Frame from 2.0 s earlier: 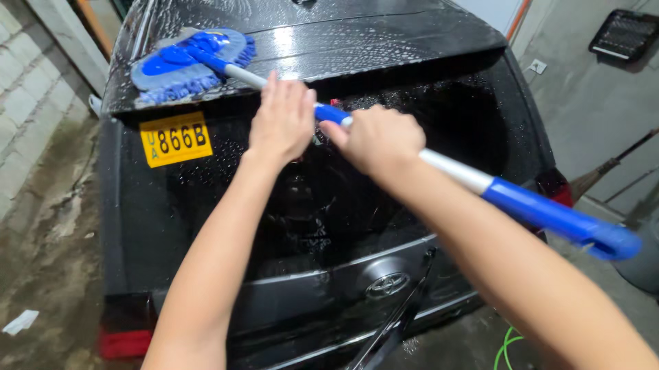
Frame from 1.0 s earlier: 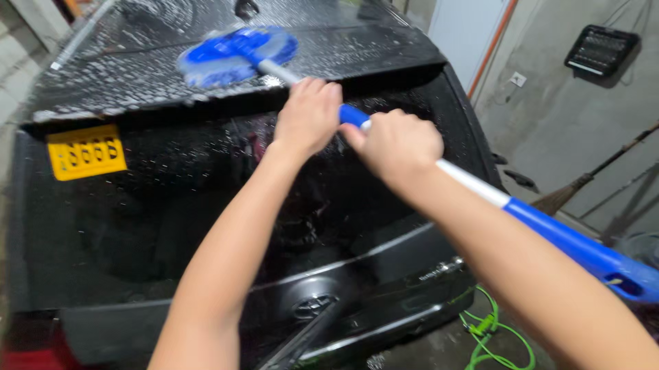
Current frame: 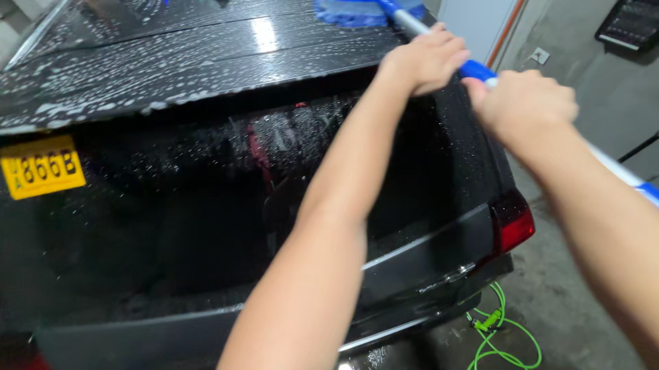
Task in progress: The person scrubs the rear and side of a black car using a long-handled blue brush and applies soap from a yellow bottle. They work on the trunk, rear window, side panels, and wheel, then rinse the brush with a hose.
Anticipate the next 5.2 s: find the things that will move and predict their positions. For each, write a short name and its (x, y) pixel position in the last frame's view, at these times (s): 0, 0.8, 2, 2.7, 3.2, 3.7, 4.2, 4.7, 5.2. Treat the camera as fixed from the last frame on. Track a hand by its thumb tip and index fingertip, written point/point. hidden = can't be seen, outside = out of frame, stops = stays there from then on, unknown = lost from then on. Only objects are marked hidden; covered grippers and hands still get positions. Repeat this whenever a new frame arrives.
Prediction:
long-handled blue brush: (474, 71) (251, 60) (515, 139) (352, 206) (536, 172) (581, 143) (561, 75) (526, 43) (523, 47)
left hand: (453, 66)/(463, 54) (231, 53)/(230, 49) (502, 116)/(488, 108) (342, 174)/(326, 168) (520, 142)/(502, 138) unknown
right hand: (468, 84)/(506, 98) (243, 74)/(286, 78) (508, 155)/(558, 178) (347, 241)/(401, 243) (541, 198)/(579, 204) (589, 159)/(611, 164) (576, 87)/(596, 94) (539, 49)/(554, 57) (545, 47)/(541, 58)

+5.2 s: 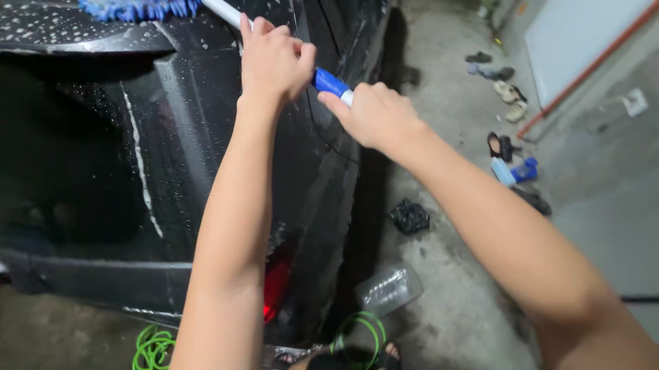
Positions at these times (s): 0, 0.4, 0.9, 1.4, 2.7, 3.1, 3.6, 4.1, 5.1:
long-handled blue brush: (328, 83) (337, 83) (356, 44) (376, 5) outside outside outside outside outside
left hand: (308, 42)/(302, 48) (298, 43)/outside (317, 14)/outside outside outside outside outside outside outside
right hand: (323, 97)/(360, 110) (345, 96)/(369, 106) (369, 55)/(389, 66) (395, 6)/(405, 12) outside outside outside outside outside

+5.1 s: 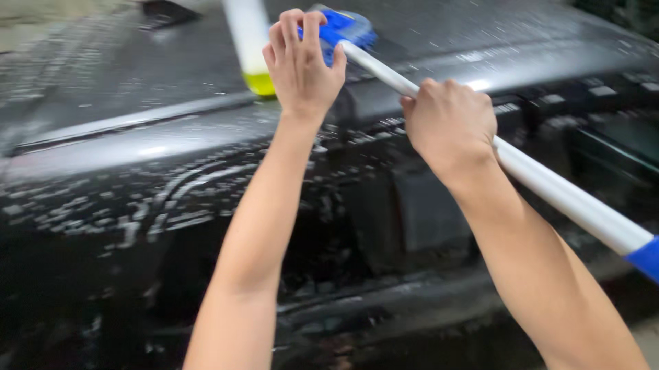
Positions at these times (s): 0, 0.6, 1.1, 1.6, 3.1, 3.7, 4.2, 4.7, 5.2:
long-handled blue brush: (410, 89) (413, 93) (559, 262) outside outside outside (430, 321) (346, 249) (331, 238)
bottle of yellow soap: (250, 41) (272, 34) (452, 143) (505, 344) outside (297, 319) (228, 183) (161, 119) (95, 57)
left hand: (339, 49)/(321, 22) (295, 47)/(249, 7) (483, 162)/(441, 106) outside/(511, 316) outside (318, 321)/(277, 288) (218, 156)/(205, 156) unknown
right hand: (407, 101)/(432, 112) (403, 103)/(429, 105) (559, 278)/(561, 290) outside outside outside (373, 245)/(376, 257) (297, 179)/(298, 187) (290, 179)/(287, 181)

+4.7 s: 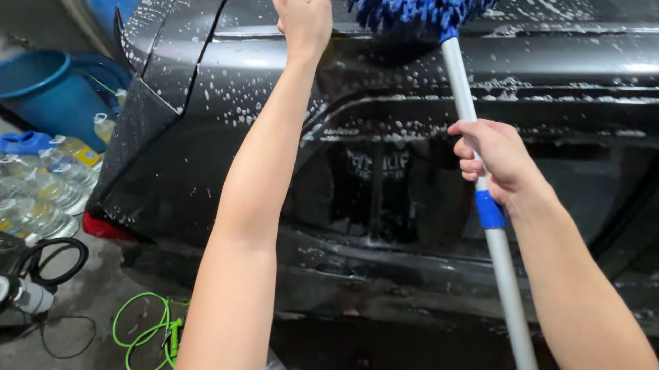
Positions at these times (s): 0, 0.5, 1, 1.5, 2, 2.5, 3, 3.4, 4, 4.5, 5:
long-handled blue brush: (488, 206) (472, 191) (501, 226) (632, 282) (654, 143) outside outside outside outside outside outside
bottle of yellow soap: (348, 33) outside outside stops
right hand: (459, 124)/(453, 133) (447, 123)/(439, 124) (488, 152)/(472, 151) (641, 184)/(650, 150) outside outside outside outside outside outside outside

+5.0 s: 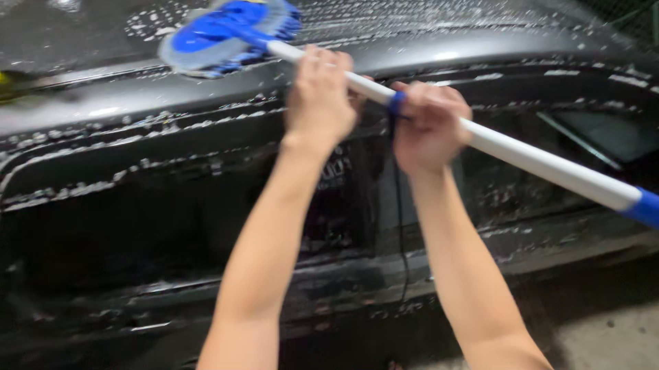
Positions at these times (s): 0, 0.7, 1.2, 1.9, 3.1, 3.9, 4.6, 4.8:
long-handled blue brush: (397, 102) (513, 159) (396, 131) outside (535, 86) outside outside outside
left hand: (357, 88)/(344, 62) (449, 121)/(445, 101) (333, 105)/(318, 96) outside (493, 75)/(480, 47) outside (636, 31)/outside outside
right hand: (440, 100)/(439, 118) (587, 164)/(562, 195) (452, 124)/(449, 148) outside (565, 113)/(560, 122) outside outside outside

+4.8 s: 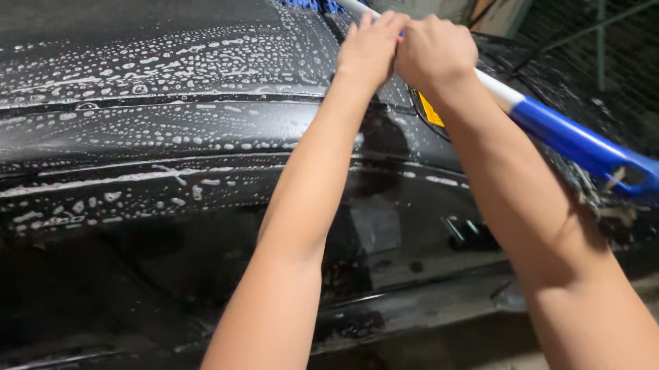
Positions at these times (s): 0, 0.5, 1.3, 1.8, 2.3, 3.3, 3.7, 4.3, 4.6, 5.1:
long-handled blue brush: (401, 36) (521, 85) (324, 25) (308, 52) (319, 43) (335, 56) (272, 1) (184, 61) (261, 63) (4, 46)
left hand: (399, 47)/(407, 20) (495, 100)/(498, 75) (329, 48)/(316, 15) (303, 72)/(287, 43) (320, 57)/(320, 28) (320, 65)/(316, 34) (275, 27)/outside (206, 87)/(199, 50) (274, 69)/(271, 38) (44, 52)/(34, 28)
right hand: (399, 44)/(414, 47) (542, 110)/(554, 105) (330, 49)/(348, 33) (316, 75)/(340, 73) (302, 61)/(335, 66) (355, 90)/(384, 99) (264, 18)/(297, 26) (254, 102)/(280, 83) (255, 88)/(289, 93) outside

